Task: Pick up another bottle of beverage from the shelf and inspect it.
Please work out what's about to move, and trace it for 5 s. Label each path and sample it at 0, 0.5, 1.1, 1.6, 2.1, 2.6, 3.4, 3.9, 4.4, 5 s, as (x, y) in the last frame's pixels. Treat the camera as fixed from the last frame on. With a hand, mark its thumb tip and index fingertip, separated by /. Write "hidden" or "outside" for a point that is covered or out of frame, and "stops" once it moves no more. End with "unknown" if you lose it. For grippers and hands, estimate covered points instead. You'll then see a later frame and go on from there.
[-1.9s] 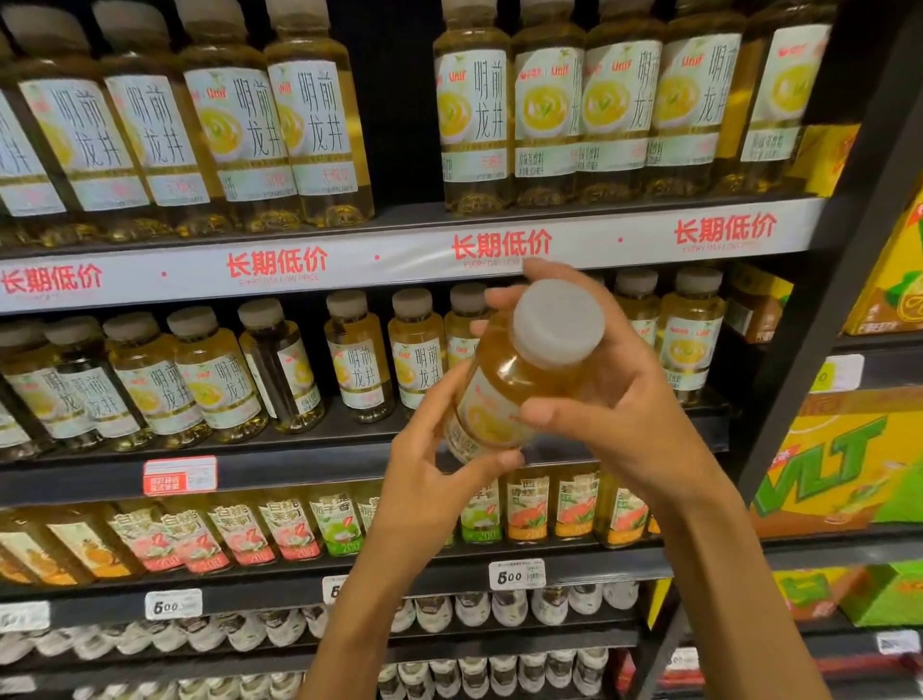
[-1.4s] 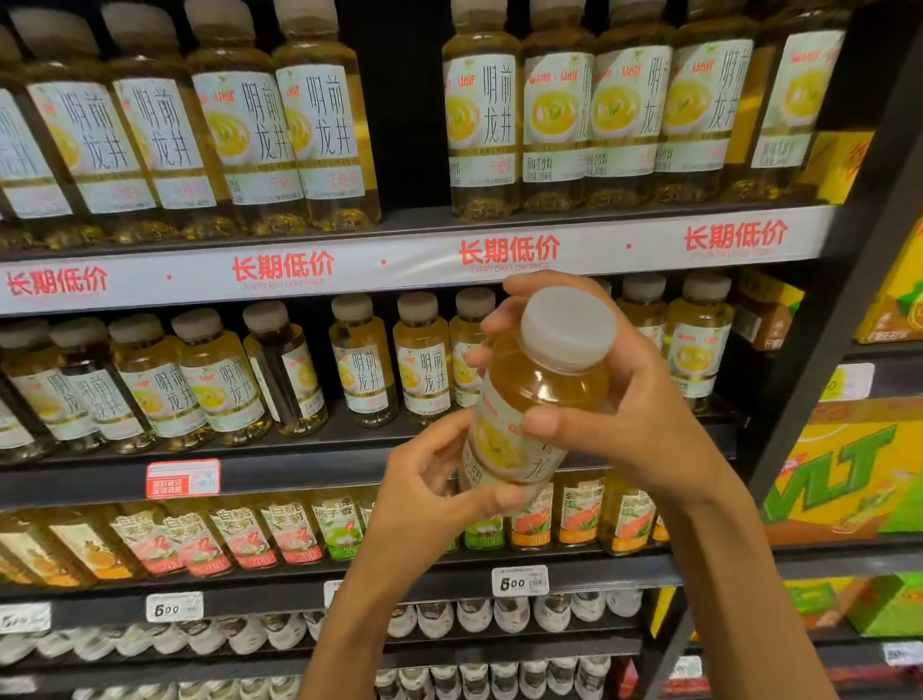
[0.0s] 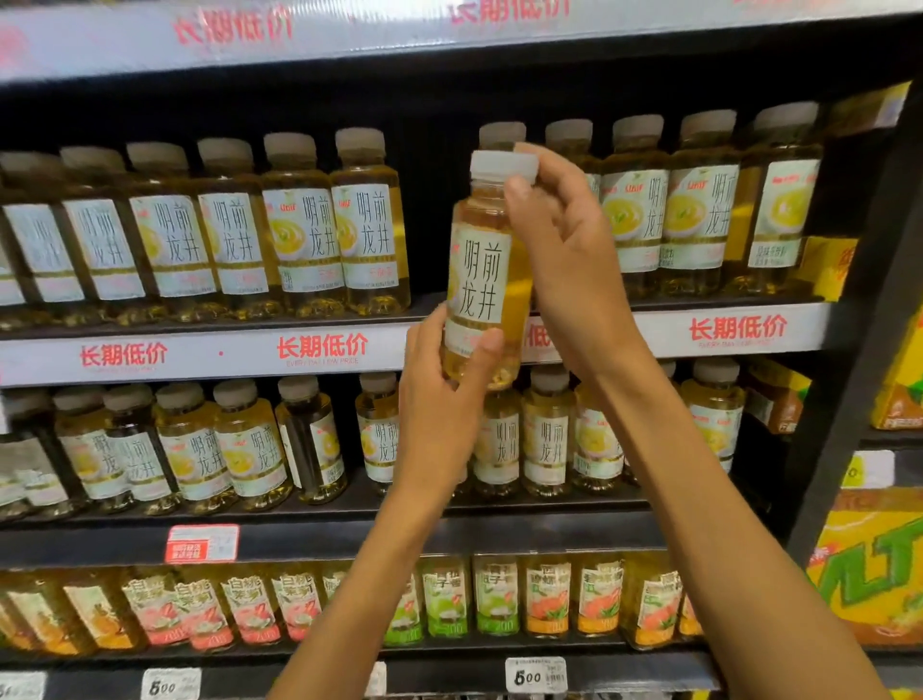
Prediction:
green tea bottle with white cap: (489, 274) (452, 228) (451, 223) (440, 223) stops
green tea bottle with white cap: (502, 140) (502, 140) (502, 140) (502, 140) (502, 140) (556, 223) (526, 517) (539, 538) (542, 559) (541, 553)
left hand: (498, 330)/(469, 289) (486, 297)/(426, 248) (484, 288)/(415, 245) (463, 288)/(413, 218) (478, 290)/(453, 227) (544, 316)/(490, 221) (493, 494)/(568, 529) (503, 524)/(560, 523) (495, 531)/(560, 551) (492, 532)/(556, 559)
right hand: (510, 195)/(513, 159) (468, 147)/(471, 110) (437, 170)/(466, 113) (422, 171)/(461, 136) (478, 154)/(514, 127) (537, 167)/(569, 129) (555, 390)/(510, 387) (561, 403)/(518, 404) (593, 429)/(557, 428) (581, 440)/(548, 428)

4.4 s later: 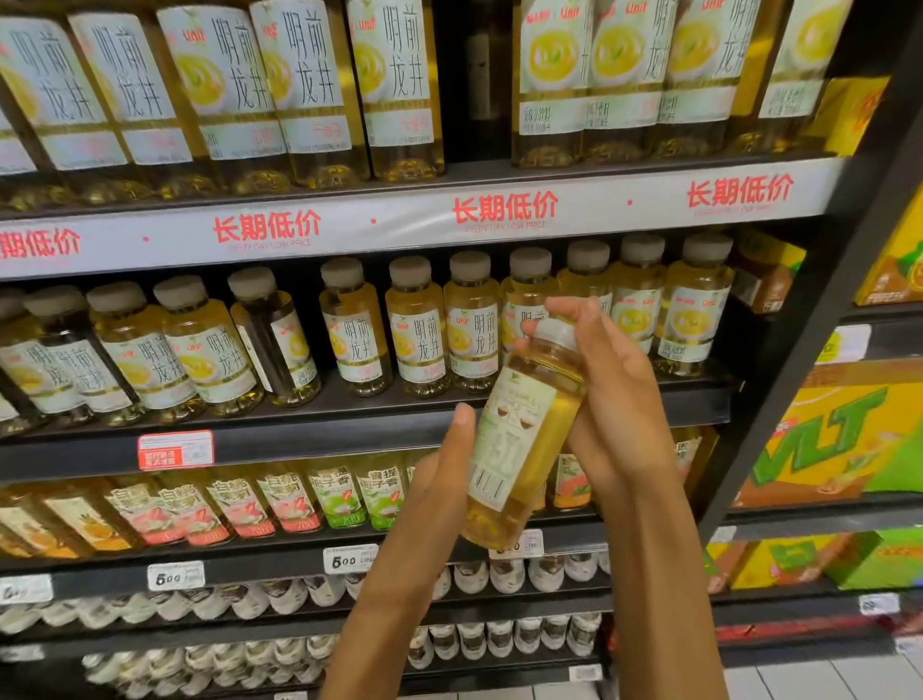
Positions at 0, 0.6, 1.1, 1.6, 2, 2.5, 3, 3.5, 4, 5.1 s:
green tea bottle with white cap: (522, 436) (521, 432) (531, 434) (524, 443) (533, 428) (516, 422) (528, 437) (543, 411) (530, 420) (535, 422)
left hand: (473, 411)/(541, 430) (471, 414)/(536, 439) (488, 411)/(593, 473) (497, 425)/(583, 471) (518, 442)/(560, 442) (550, 507)/(527, 423) (563, 526)/(525, 409) (497, 423)/(555, 428) (477, 404)/(547, 427) (493, 403)/(547, 417)
right hand: (578, 304)/(538, 306) (565, 315)/(529, 308) (559, 316)/(514, 331) (541, 337)/(498, 354) (569, 315)/(535, 295) (547, 365)/(509, 297) (562, 399)/(505, 333) (609, 301)/(550, 290) (590, 304)/(548, 284) (573, 311)/(536, 295)

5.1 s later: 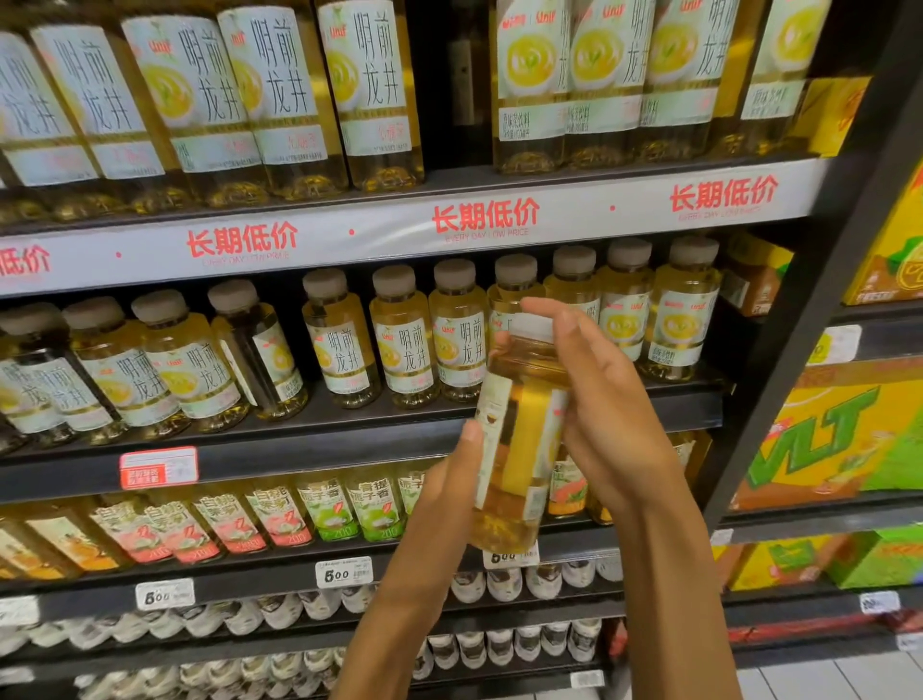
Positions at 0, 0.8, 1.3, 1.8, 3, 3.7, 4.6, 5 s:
green tea bottle with white cap: (518, 436) (511, 445) (519, 439) (512, 439) (494, 360) (513, 248) (467, 33) (461, 37)
left hand: (474, 418)/(533, 429) (466, 424)/(535, 438) (496, 408)/(577, 451) (495, 428)/(573, 462) (522, 420)/(480, 317) (518, 341)/(484, 276) (504, 162)/(434, 107) (498, 158)/(425, 117)
right hand: (554, 322)/(517, 305) (522, 335)/(495, 317) (542, 327)/(482, 354) (506, 329)/(463, 355) (500, 382)/(481, 265) (550, 134)/(499, 132) outside (474, 0)/outside

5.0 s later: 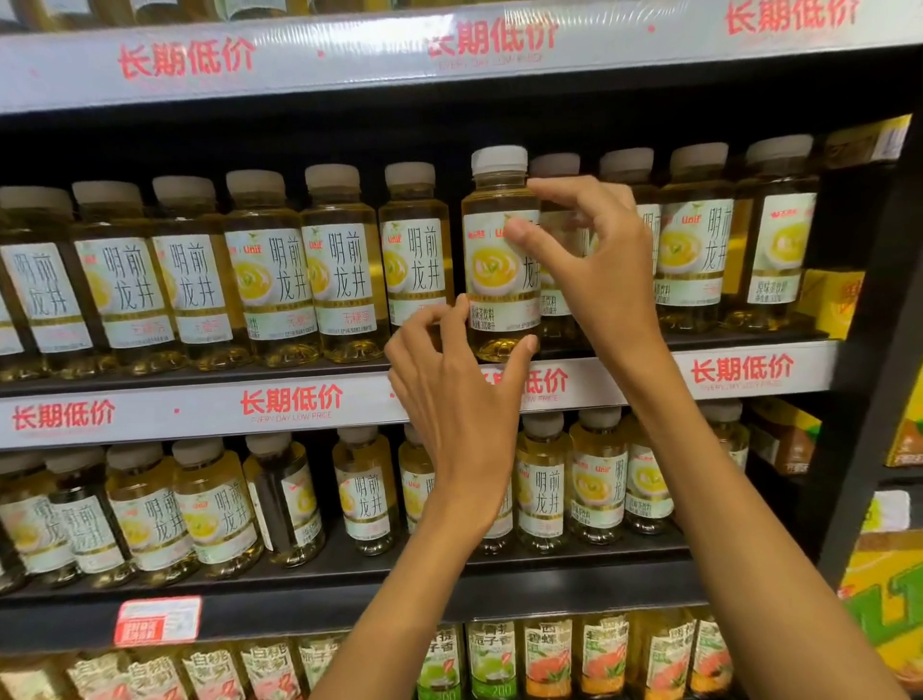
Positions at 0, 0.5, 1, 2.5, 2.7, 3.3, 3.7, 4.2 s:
green tea bottle with white cap: (557, 238) (557, 238) (557, 238) (583, 293) (599, 389) (524, 557) (527, 588) (538, 597)
left hand: (530, 336)/(464, 299) (508, 328)/(444, 278) (508, 328)/(478, 268) (623, 394)/(566, 314) (622, 496)/(602, 426) (477, 545)/(593, 588) (473, 551)/(576, 587) (501, 562)/(542, 554)
right hand: (511, 223)/(532, 184) (490, 236)/(515, 188) (550, 198)/(584, 188) (583, 227)/(606, 183) (592, 275)/(537, 287) (543, 398)/(473, 417) (522, 412)/(480, 425) (544, 417)/(513, 444)

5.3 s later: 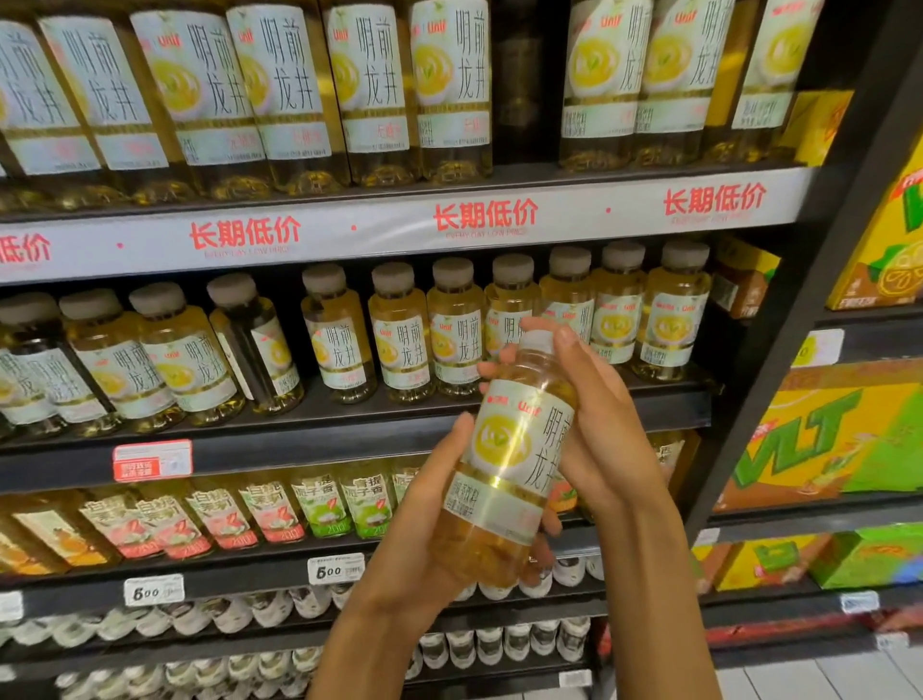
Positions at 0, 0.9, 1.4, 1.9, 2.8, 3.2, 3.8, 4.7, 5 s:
green tea bottle with white cap: (508, 459) (522, 464) (514, 467) (508, 470) (545, 420) (526, 419) (541, 414) (540, 435) (547, 412)
left hand: (480, 418)/(558, 465) (496, 431)/(592, 470) unknown

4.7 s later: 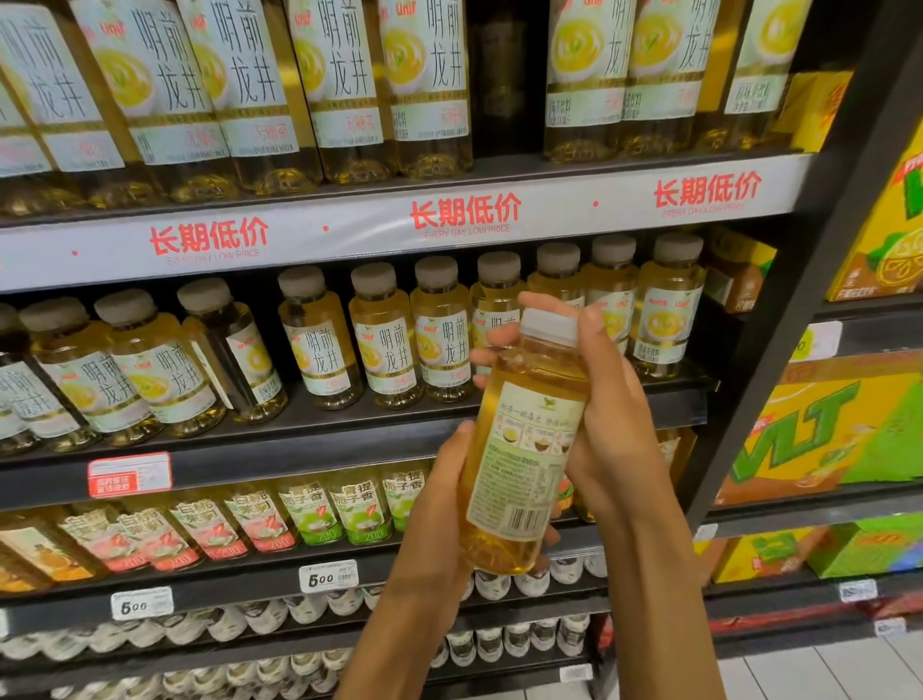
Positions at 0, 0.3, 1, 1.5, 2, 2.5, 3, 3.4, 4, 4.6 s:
green tea bottle with white cap: (525, 445) (531, 421) (512, 433) (507, 464) (502, 472) (517, 478) (493, 455) (448, 456) (478, 385) (495, 373)
left hand: (471, 421)/(548, 448) (488, 414)/(548, 414) (466, 424)/(526, 431) (462, 423)/(540, 470) (465, 441)/(558, 514) (482, 455)/(590, 525) (451, 440)/(535, 466) (425, 423)/(469, 391) (473, 412)/(469, 380) (514, 431)/(470, 366)
right hand: (575, 306)/(514, 300) (580, 303)/(547, 288) (555, 318)/(519, 295) (555, 318)/(495, 309) (539, 334)/(484, 338) (526, 360)/(468, 387) (525, 320)/(488, 318) (445, 374)/(403, 341) (500, 275)/(465, 275) (497, 287)/(482, 271)

